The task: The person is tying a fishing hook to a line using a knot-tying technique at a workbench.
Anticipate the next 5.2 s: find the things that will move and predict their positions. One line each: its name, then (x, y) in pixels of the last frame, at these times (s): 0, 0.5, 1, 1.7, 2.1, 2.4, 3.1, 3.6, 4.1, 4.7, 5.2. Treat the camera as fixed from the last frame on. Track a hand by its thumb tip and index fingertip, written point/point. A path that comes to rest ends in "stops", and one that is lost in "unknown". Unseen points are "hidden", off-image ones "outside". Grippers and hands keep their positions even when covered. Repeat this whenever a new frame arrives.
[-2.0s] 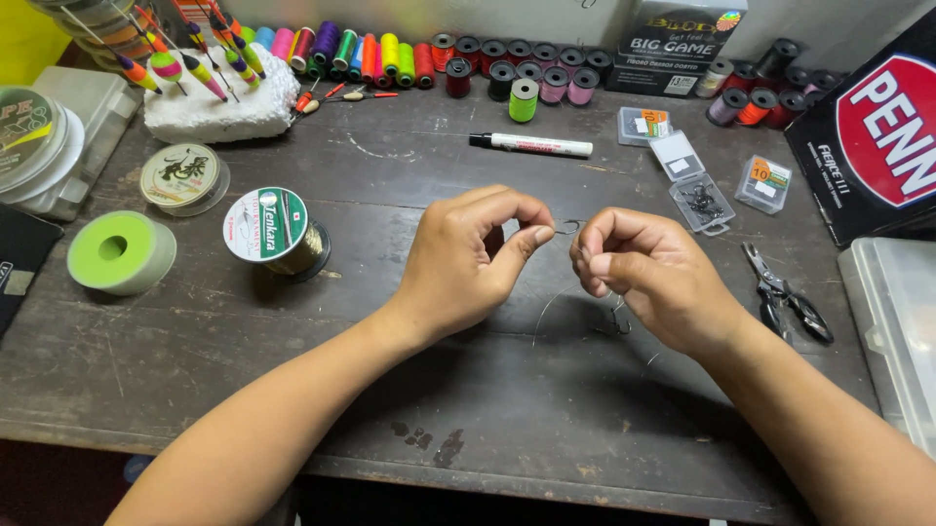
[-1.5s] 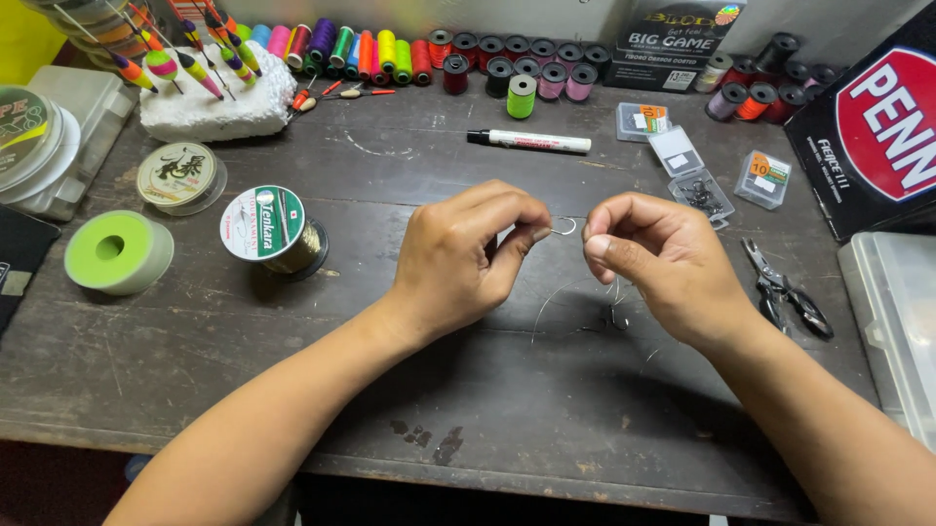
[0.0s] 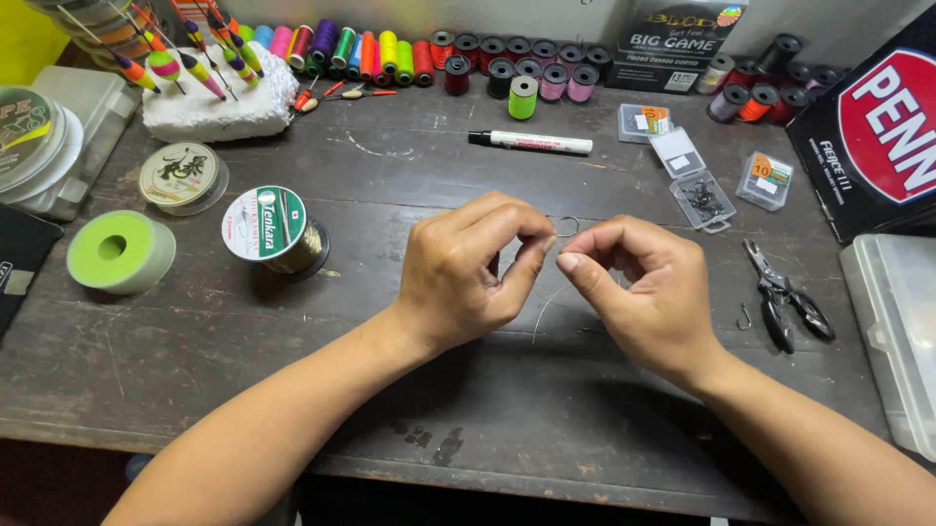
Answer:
dark metal fishing hook: (567, 228) (568, 230) (583, 263) (576, 239) (573, 232) (582, 242) (592, 274) (576, 230) (572, 230) (582, 257) (584, 260)
left hand: (543, 232)/(548, 243) (539, 233)/(545, 244) (549, 242)/(565, 255) (545, 237)/(548, 249) (538, 236)/(544, 245) (544, 246)/(558, 255) (551, 250)/(569, 268) (547, 236)/(546, 244) (532, 235)/(544, 246) (544, 249)/(563, 256) (532, 249)/(562, 258)
right hand: (563, 255)/(568, 251) (574, 245)/(572, 244) (590, 238)/(586, 242) (571, 244)/(576, 241) (577, 254)/(569, 253) (608, 237)/(581, 252) (589, 240)/(595, 234) (557, 253)/(566, 251) (574, 251)/(566, 250) (593, 233)/(590, 235) (593, 234)/(592, 235)

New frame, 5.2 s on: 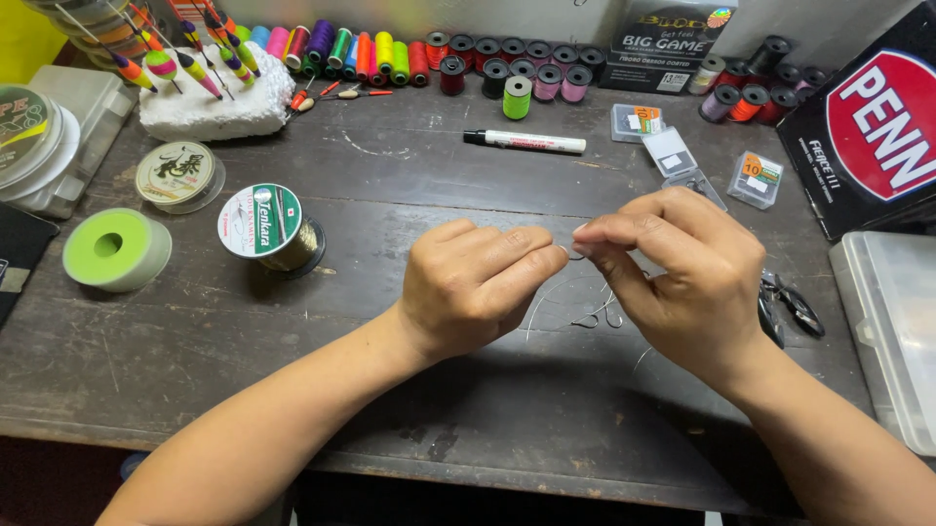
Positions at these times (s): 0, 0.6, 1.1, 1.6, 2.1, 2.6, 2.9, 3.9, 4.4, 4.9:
dark metal fishing hook: (578, 256) (577, 259) (582, 272) (573, 259) (574, 255) (589, 277) (585, 278) (570, 227) (550, 211) (553, 211)
left hand: (526, 245)/(556, 254) (528, 247)/(558, 256) (534, 249)/(558, 271) (535, 248)/(558, 257) (535, 244)/(554, 258) (553, 258)/(565, 274) (556, 259)/(562, 275) (547, 232)/(548, 238) (529, 217)/(529, 223) (529, 225)/(531, 231)
right hand: (586, 231)/(586, 232) (587, 232)/(585, 234) (588, 243)/(581, 250) (591, 241)/(587, 245) (601, 238)/(594, 245) (584, 246)/(590, 248) (589, 248)/(591, 249) (558, 236)/(562, 236) (551, 251)/(554, 255) (552, 265)/(557, 267)

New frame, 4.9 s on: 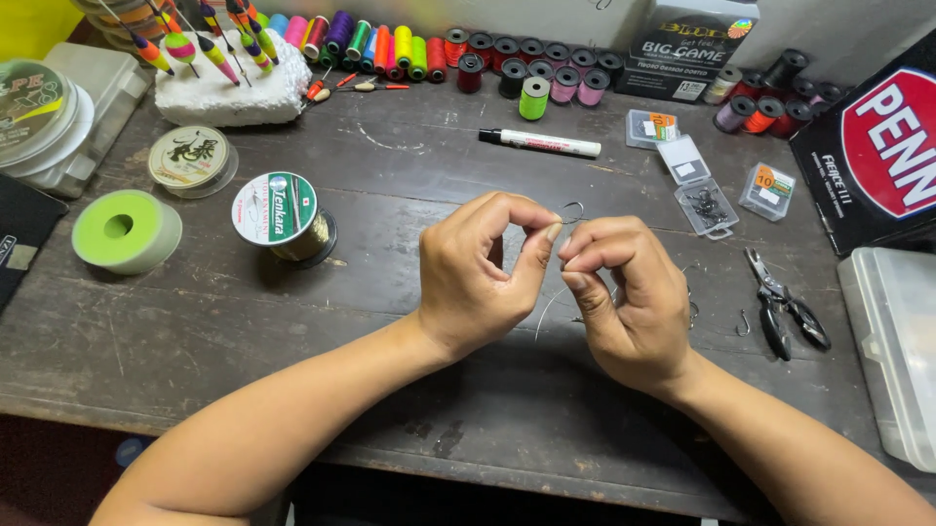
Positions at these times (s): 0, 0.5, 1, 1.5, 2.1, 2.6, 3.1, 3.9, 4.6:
dark metal fishing hook: (573, 213) (578, 241) (599, 269) (610, 266) (579, 228) (604, 280) (587, 239) (594, 266) (589, 234)
thin clear fishing line: (553, 300) (563, 276) (605, 282) (607, 291) (549, 302) (612, 297) (551, 300) stops
left hand: (548, 226)/(550, 232) (559, 242)/(565, 254) (569, 256)/(580, 272) (580, 265)/(578, 271) (547, 239)/(555, 244) (570, 260)/(584, 275) (561, 243)/(563, 251) (558, 246)/(575, 259) (561, 242)/(567, 255)
right hand: (570, 267)/(573, 270) (575, 258)/(574, 260) (607, 252)/(606, 266) (598, 247)/(594, 257) (577, 252)/(576, 256) (611, 253)/(609, 263) (581, 248)/(583, 247) (621, 236)/(608, 250) (576, 244)/(578, 250)

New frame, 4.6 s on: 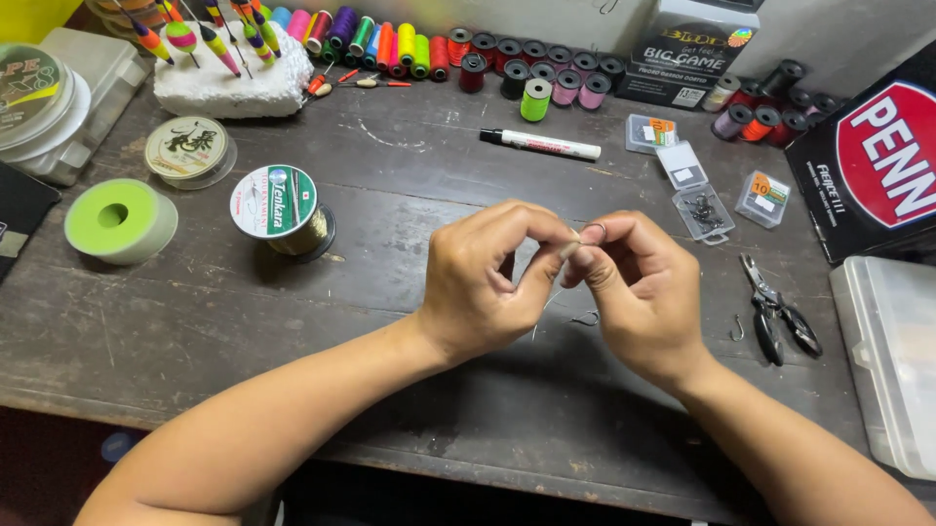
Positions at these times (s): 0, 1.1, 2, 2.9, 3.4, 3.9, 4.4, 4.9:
dark metal fishing hook: (592, 234) (605, 276) (592, 227) (566, 215) (569, 215) (562, 212) stops
thin clear fishing line: (551, 298) (612, 294) (551, 299) stops
silver metal fishing hook: (618, 324) (618, 324) (618, 324) hidden hidden (689, 314) stops
left hand: (565, 241)/(570, 254) (569, 254)/(583, 272) (568, 237)/(575, 234) (553, 230)/(553, 230) (555, 224)/(555, 221) (551, 218)/(549, 216) (549, 221)/(542, 218) (544, 224)/(532, 221)
right hand: (577, 244)/(579, 250) (606, 239)/(608, 250) (576, 241)/(576, 238) (560, 247)/(570, 241) (564, 243)/(571, 238) (558, 243)/(563, 238) (550, 248)/(565, 244) (548, 251)/(566, 246)

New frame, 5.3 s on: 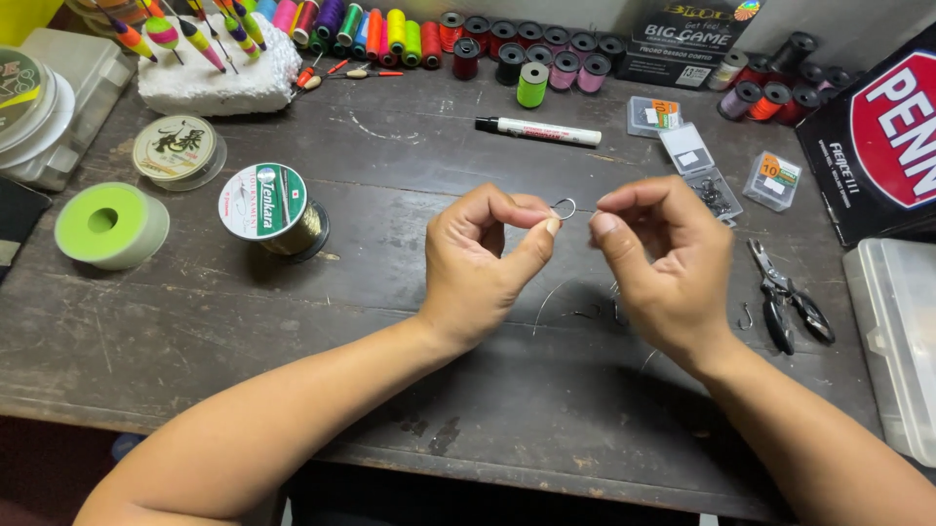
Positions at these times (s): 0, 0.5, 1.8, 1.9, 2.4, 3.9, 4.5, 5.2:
dark metal fishing hook: (565, 209) (573, 222) (580, 221) (580, 221) (580, 224) (590, 237) (600, 230) (602, 232)
left hand: (556, 226)/(542, 224) (562, 238)/(547, 247) (572, 239)/(556, 241) (571, 239)/(557, 240) (572, 242)/(555, 243) (572, 243)/(554, 250) (576, 239)/(568, 231) (546, 236)/(577, 217)
right hand: (598, 214)/(604, 206) (584, 234)/(586, 233) (666, 209)/(660, 207) (667, 206)/(656, 202) (690, 181)/(680, 171) (604, 236)/(612, 241) (618, 228)/(622, 233) (615, 241)/(621, 247)

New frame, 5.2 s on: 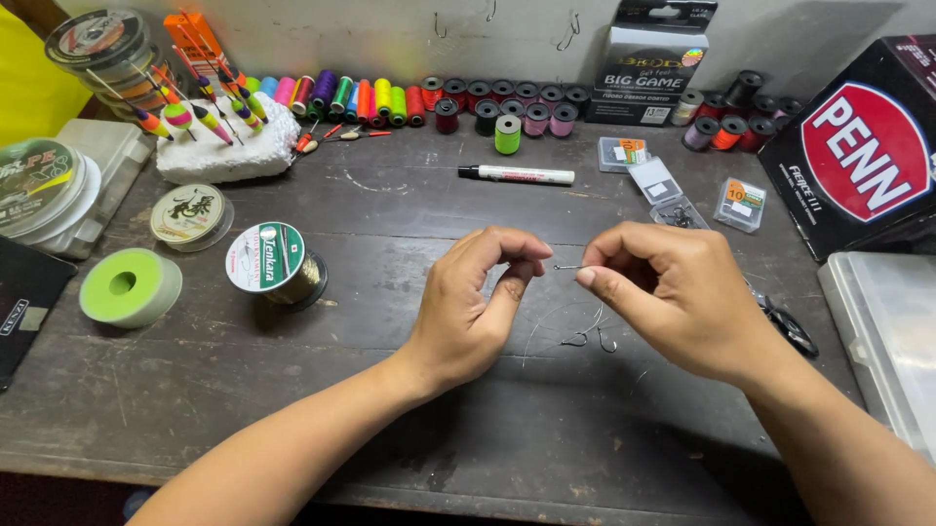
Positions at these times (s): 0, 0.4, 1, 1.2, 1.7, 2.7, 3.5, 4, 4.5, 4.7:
dark metal fishing hook: (570, 267) (569, 278) (573, 287) (572, 292) (573, 300) (566, 307) (562, 279) (559, 260) (567, 264) (570, 266)
thin clear fishing line: (538, 321) (543, 287) (554, 300) (556, 303) (559, 307) (559, 311) (541, 285) (536, 270) (549, 272) (553, 275)
small metal fishing hook: (576, 340) (534, 336) (530, 338) (530, 338) (530, 339) (532, 338) (519, 336) (507, 336) stops
left hand: (518, 274)/(543, 256) (506, 274)/(541, 256) (557, 289)/(570, 275) (560, 295)/(575, 288) (558, 302)/(560, 299) (556, 300)/(550, 305) (540, 266)/(481, 300) (529, 255)/(468, 297) (519, 238)/(510, 244) (539, 261)/(534, 235)
right hand: (582, 275)/(590, 280) (578, 284)/(588, 296) (579, 290)/(589, 304) (580, 294)/(591, 311) (580, 302)/(592, 321) (573, 307)/(578, 322) (577, 284)/(591, 277) (584, 260)/(604, 264) (575, 269)/(580, 267) (581, 265)/(588, 263)

